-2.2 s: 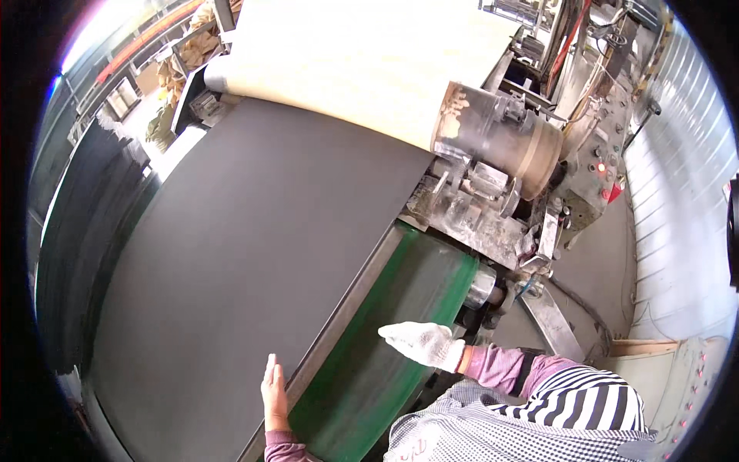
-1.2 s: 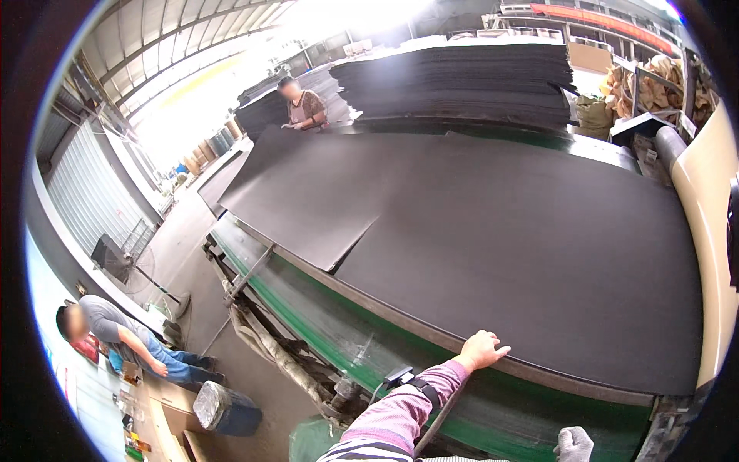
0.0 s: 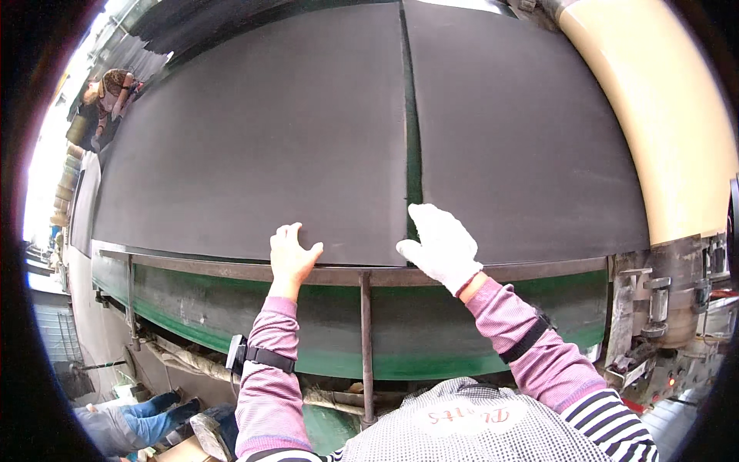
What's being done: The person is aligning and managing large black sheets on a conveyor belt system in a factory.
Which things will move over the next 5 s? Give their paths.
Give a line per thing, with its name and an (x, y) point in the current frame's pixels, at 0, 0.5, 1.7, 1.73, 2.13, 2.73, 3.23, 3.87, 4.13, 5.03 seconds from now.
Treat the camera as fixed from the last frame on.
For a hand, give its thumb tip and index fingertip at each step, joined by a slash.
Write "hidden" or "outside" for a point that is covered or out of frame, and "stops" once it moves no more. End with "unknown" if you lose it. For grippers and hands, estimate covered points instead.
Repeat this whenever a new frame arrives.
large black sheet: (260, 139) (192, 184) (538, 148) (525, 146) (355, 129) (405, 129) (579, 158) (615, 164) stops
large black sheet: hidden hidden hidden hidden hidden hidden hidden hidden (379, 131) (550, 150)
left hand: (311, 243)/(292, 224) (314, 250)/(301, 251) (385, 228)/(379, 232) (364, 231)/(358, 238) (410, 249)/(389, 250) (422, 250)/(403, 235) (430, 261)/(421, 234) (312, 243)/(307, 235) (252, 245)/(238, 239) (423, 264)/(416, 241)
right hand: (413, 245)/(422, 211) (535, 237)/(535, 208) (580, 304)/(585, 288) (576, 313)/(582, 296) (540, 324)/(536, 315) (536, 330)/(532, 322) (553, 355)/(551, 346) (474, 253)/(480, 227) (508, 244)/(513, 227) (594, 264)/(603, 251)

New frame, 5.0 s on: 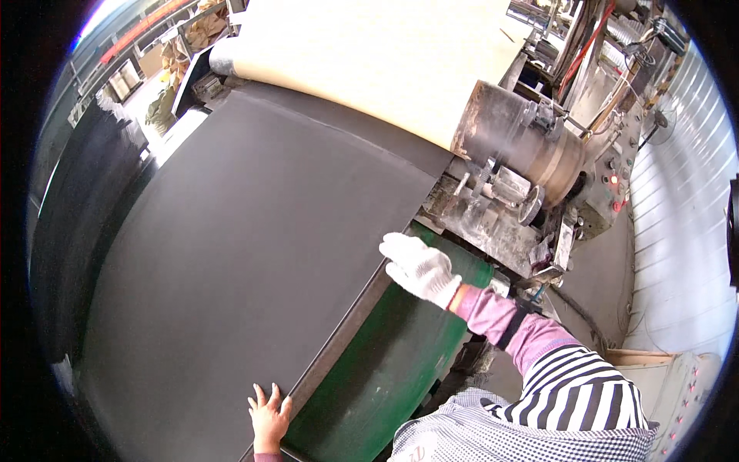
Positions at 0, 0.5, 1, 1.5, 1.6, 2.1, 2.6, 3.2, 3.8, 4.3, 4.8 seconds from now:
large black sheet: (237, 271) hidden hidden hidden hidden (349, 130) (349, 130) (349, 130) (349, 130) hidden hidden
large black sheet: hidden hidden hidden hidden hidden hidden (141, 409) (124, 420) (252, 244) (240, 262) (221, 292)
left hand: (290, 401)/(275, 388) (264, 397)/(254, 399) (259, 408)/(250, 414) (253, 409)/(252, 414) (252, 413)/(256, 423) (256, 409)/(244, 407) (219, 449)/(209, 454) (251, 437)/(244, 434) (287, 388)/(281, 380) (245, 410)/(249, 417) (291, 383)/(278, 378)
right hand: (392, 268)/(387, 248) (394, 357)/(386, 353) (346, 391)/(340, 387) (373, 360)/(367, 354) (382, 346)/(378, 340) (398, 328)/(389, 320) (272, 387)/(258, 367) (345, 268)/(338, 254) (388, 208)/(388, 203) (390, 362)/(379, 348) (408, 401)/(406, 394)

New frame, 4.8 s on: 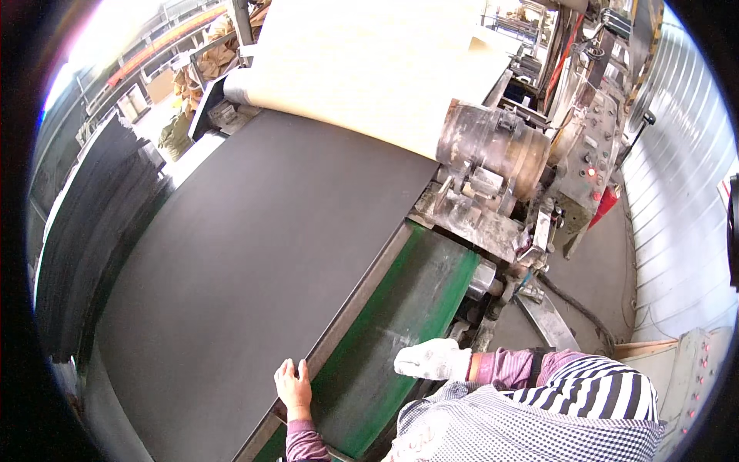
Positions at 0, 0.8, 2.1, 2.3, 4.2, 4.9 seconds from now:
large black sheet: (248, 266) (206, 306) (292, 197) (292, 197) hidden hidden
large black sheet: (110, 422) (110, 422) (173, 380) (176, 338) (255, 264) (239, 270)
left hand: (301, 369)/(289, 365) (282, 379)/(263, 391) (236, 434)/(233, 445) (258, 417)/(250, 421) (279, 389)/(268, 383) (295, 358)/(284, 359)
right hand: (407, 368)/(406, 364) (417, 305)/(413, 300) (357, 274)/(340, 263) (365, 237)/(356, 225) unknown

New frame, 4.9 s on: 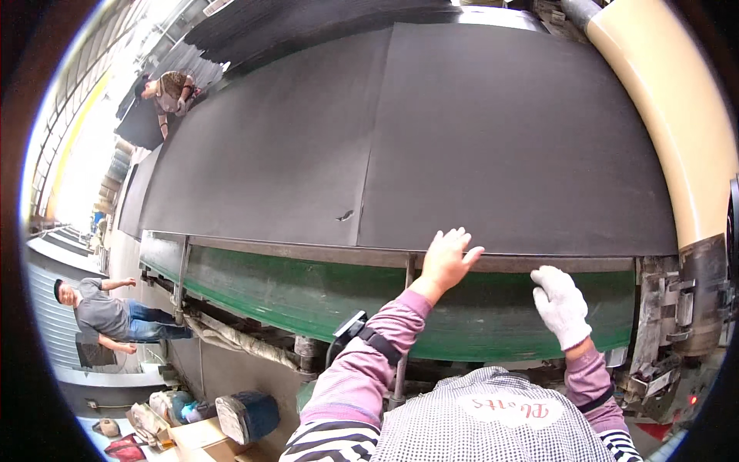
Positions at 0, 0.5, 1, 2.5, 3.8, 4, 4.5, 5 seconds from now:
large black sheet: (514, 144) (566, 134) (566, 134) hidden hidden hidden hidden hidden
large black sheet: (260, 150) (315, 138) (359, 122) (409, 144) (544, 145) stops
large black sheet: hidden hidden hidden (311, 141) (311, 141) (311, 141) (357, 127) (482, 122)
left hand: (473, 247)/(461, 236) (310, 229)/(303, 229) (367, 243)/(359, 239) (424, 241)/(406, 244) (456, 257)/(451, 250) (382, 244)/(381, 241) (323, 233)/(313, 232) (361, 247)/(360, 239)
right hand: (539, 289)/(538, 272) (477, 240)/(482, 222) (572, 246)/(573, 230) (571, 354)/(570, 346) (545, 276)/(543, 261) (490, 250)/(490, 232) (528, 242)/(530, 225) (601, 240)/(601, 230)

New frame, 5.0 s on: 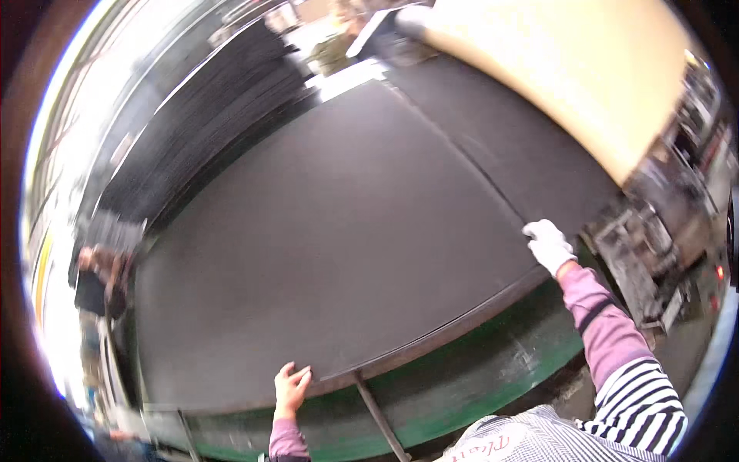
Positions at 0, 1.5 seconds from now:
large black sheet: (318, 248) (258, 297)
left hand: (312, 374)/(308, 366) (349, 351)/(321, 341)
right hand: (534, 240)/(530, 230) (483, 366)/(475, 356)

